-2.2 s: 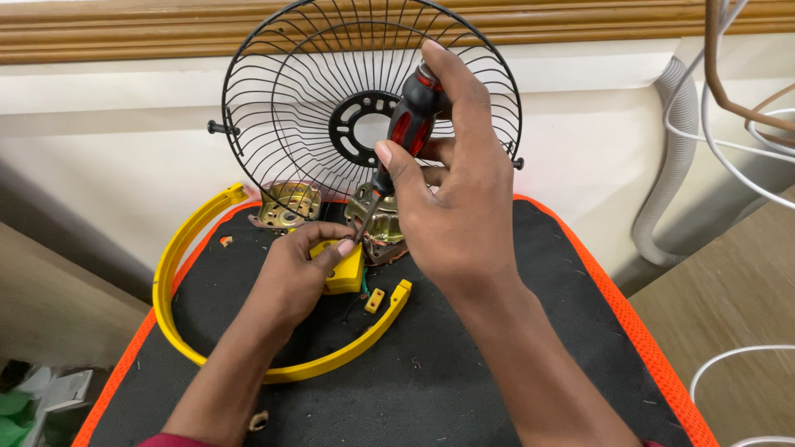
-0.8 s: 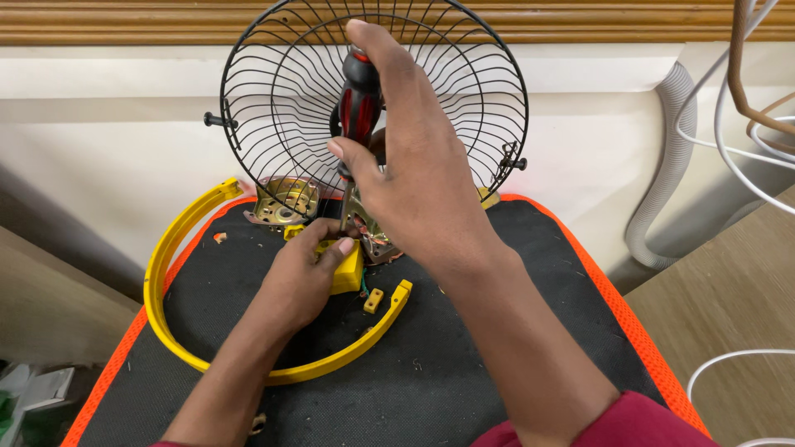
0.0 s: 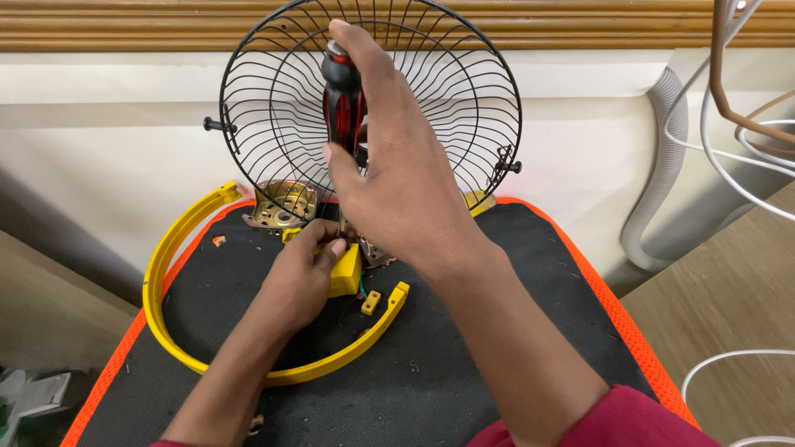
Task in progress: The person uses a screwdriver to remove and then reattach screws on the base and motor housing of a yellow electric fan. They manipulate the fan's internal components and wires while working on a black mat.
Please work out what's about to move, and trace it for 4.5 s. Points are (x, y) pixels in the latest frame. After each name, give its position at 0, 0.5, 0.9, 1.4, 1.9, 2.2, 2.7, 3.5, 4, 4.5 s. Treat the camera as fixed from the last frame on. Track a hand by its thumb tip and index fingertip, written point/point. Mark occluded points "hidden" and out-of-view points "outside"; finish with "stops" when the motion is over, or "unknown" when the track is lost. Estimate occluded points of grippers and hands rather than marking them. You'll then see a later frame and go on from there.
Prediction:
left hand: (344, 240)/(343, 234) (350, 246)/(346, 243) (357, 247)/(350, 245) (357, 246)/(343, 234) (362, 248)/(340, 235) (355, 246)/(344, 243) (357, 246)/(344, 247) (359, 245)/(342, 249) (342, 240)/(336, 235) (343, 240)/(340, 232)
right hand: (330, 149)/(344, 24) (335, 144)/(352, 32) (332, 140)/(353, 30) (348, 148)/(370, 27) (339, 149)/(364, 34) (346, 139)/(365, 14) (342, 151)/(353, 38) (336, 143)/(327, 24) (351, 147)/(358, 48) (337, 149)/(353, 41)

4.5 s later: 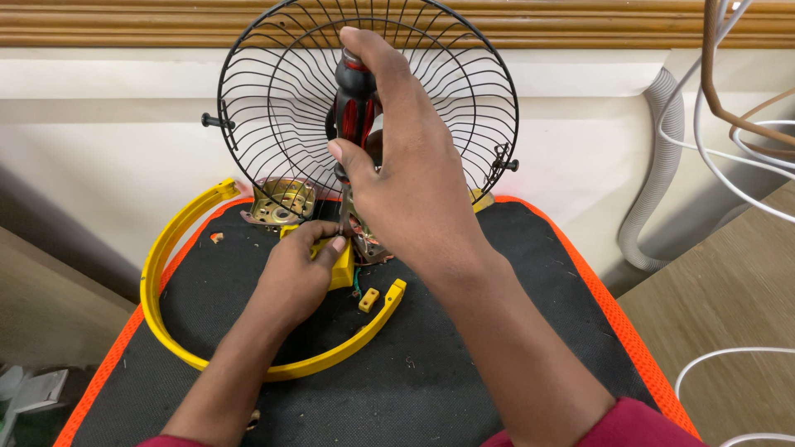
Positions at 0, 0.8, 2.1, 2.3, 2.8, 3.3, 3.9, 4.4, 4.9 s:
red and black screwdriver: (350, 134) (350, 132) (367, 136) (363, 139) (346, 136) (347, 136) (358, 138) stops
left hand: (341, 238)/(338, 230) (354, 243)/(334, 235) (355, 247)/(347, 241) (349, 236)/(334, 222) (343, 241)/(341, 235) (339, 237)/(337, 232) (334, 241)/(335, 233) stops
right hand: (336, 146)/(353, 36) (338, 146)/(352, 30) (361, 148)/(384, 28) (359, 153)/(377, 34) (339, 158)/(355, 45) (331, 156)/(346, 38) (348, 160)/(368, 48) (353, 158)/(369, 35) (347, 149)/(370, 28)

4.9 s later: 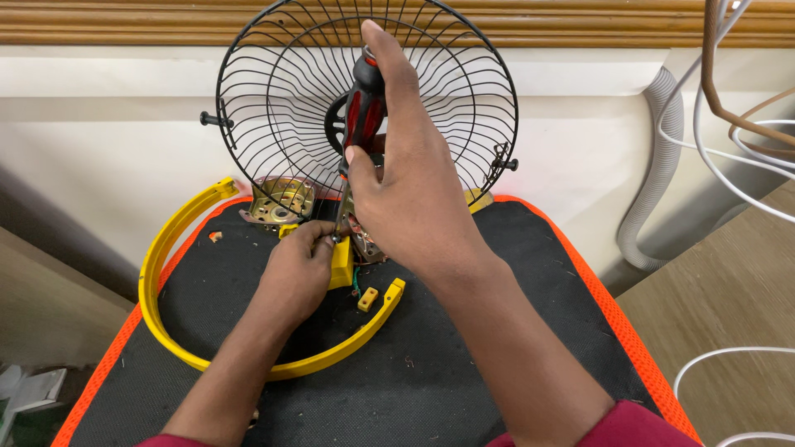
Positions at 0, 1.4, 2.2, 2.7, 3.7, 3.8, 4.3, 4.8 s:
right hand: (347, 146)/(370, 23) (356, 149)/(388, 12) (358, 156)/(396, 34) (359, 154)/(393, 31) (348, 160)/(380, 41) (350, 155)/(377, 32) (355, 163)/(375, 43) (346, 158)/(377, 40)

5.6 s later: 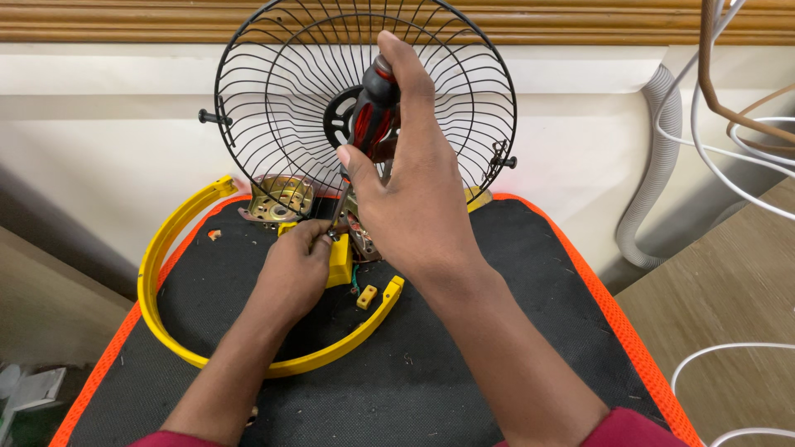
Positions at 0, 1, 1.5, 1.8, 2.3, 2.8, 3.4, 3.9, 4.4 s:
red and black screwdriver: (363, 140) (369, 140) (388, 144) (384, 143) (347, 135) stops
left hand: (327, 235)/(331, 228) (328, 238)/(333, 228) (350, 240)/(339, 229) (352, 239)/(339, 229) (349, 237)/(333, 226) stops
right hand: (346, 153)/(389, 36) (365, 160)/(405, 46) (382, 147)/(428, 33) (383, 157)/(427, 53) (344, 154)/(358, 39) (331, 148)/(347, 27) (344, 144)/(365, 13) (334, 147)/(356, 23) (336, 155)/(358, 33)

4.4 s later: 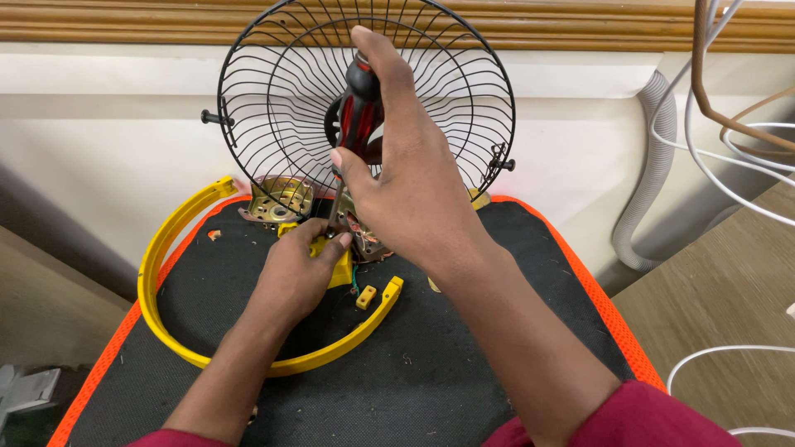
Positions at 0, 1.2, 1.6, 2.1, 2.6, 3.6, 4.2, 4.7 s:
red and black screwdriver: (352, 137) (414, 239) (413, 256) (410, 278) (424, 266) (429, 264) (428, 185) (407, 175)
left hand: (346, 237)/(336, 234) (348, 244)/(319, 224) (352, 237)/(335, 240) (344, 238)/(342, 231) (353, 238)/(344, 218) (343, 235)/(333, 227) (345, 234)/(336, 226) (345, 238)/(341, 226)
right hand: (339, 156)/(362, 36) (458, 238)/(479, 221) (486, 230)/(483, 234) (476, 234)/(472, 238) (496, 231)/(488, 233) (500, 224)/(495, 224) (423, 137)/(451, 123) (391, 128)/(415, 113)

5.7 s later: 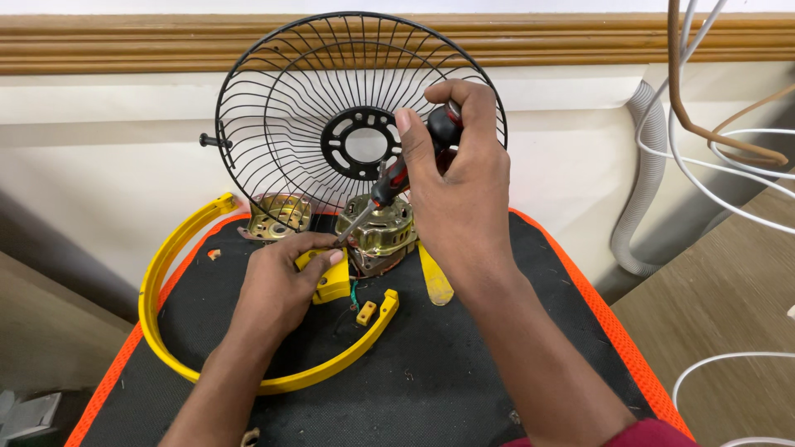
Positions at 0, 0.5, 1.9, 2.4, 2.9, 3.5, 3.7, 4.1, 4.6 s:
red and black screwdriver: (397, 176) (384, 178) (338, 155) (343, 155) (348, 155) stops
right hand: (398, 113)/(425, 102) (376, 122)/(406, 105) (326, 168)/(346, 70) (334, 176)/(363, 76) (344, 174)/(367, 68) (339, 183)/(363, 80) (337, 170)/(358, 69) (341, 169)/(370, 73) (343, 169)/(371, 64)

